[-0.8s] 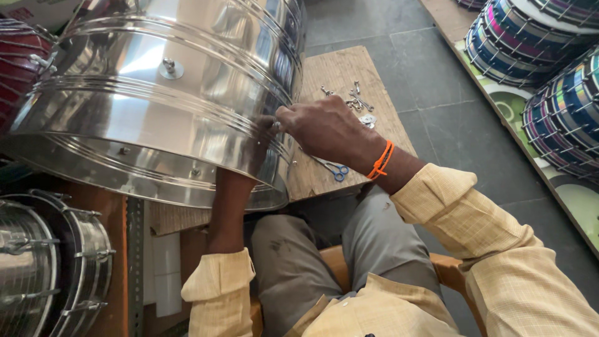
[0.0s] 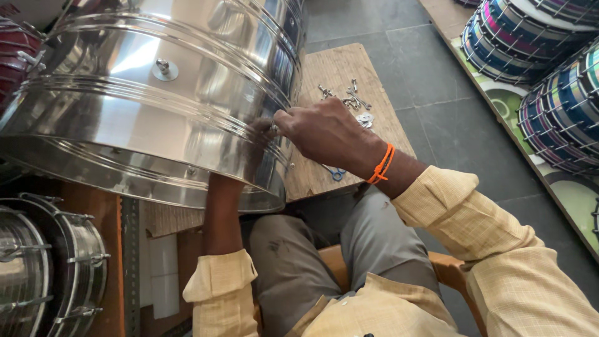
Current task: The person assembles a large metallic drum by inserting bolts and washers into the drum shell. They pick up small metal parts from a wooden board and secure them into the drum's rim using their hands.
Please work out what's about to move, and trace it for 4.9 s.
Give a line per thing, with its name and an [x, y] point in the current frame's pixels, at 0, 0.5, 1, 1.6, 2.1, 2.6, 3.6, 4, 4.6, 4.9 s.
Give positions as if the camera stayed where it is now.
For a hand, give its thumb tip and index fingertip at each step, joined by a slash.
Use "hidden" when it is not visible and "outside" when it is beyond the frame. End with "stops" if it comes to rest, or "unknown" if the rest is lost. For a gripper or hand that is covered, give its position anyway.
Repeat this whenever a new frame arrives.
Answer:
small metal eye bolt with washer: [274, 128] [280, 128] [279, 127] [280, 130] [283, 126] [297, 120] [307, 121] [304, 122] [303, 124] [300, 124]
left hand: [263, 136]/[271, 124] [265, 127]/[278, 125] [270, 129]/[275, 124] [274, 124]/[286, 122] [281, 124]/[286, 126] [296, 127]/[300, 117] [278, 119]/[279, 105] [280, 120]/[281, 105] stops
right hand: [288, 124]/[288, 123] [280, 128]/[291, 140] [285, 129]/[298, 132] [285, 134]/[295, 123] [286, 127]/[300, 130] [296, 118]/[311, 129] [311, 130]/[319, 119] [306, 127]/[318, 117] [302, 117]/[314, 131] [302, 129]/[317, 125]

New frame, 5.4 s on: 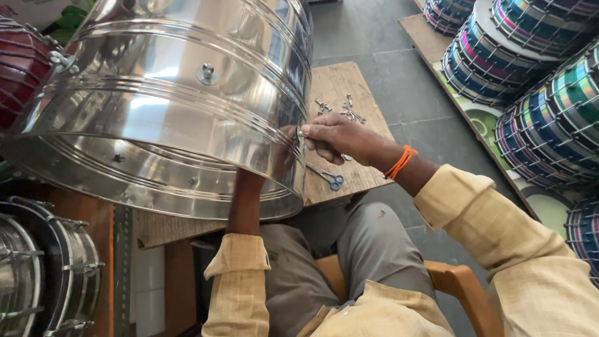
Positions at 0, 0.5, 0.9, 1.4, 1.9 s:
small metal eye bolt with washer: [301, 134] [300, 132] [300, 131] [296, 133] [302, 122]
right hand: [303, 131]/[313, 144] [304, 134]/[312, 136] [303, 132]/[312, 139] [308, 128]/[311, 122] [304, 128]/[313, 120]

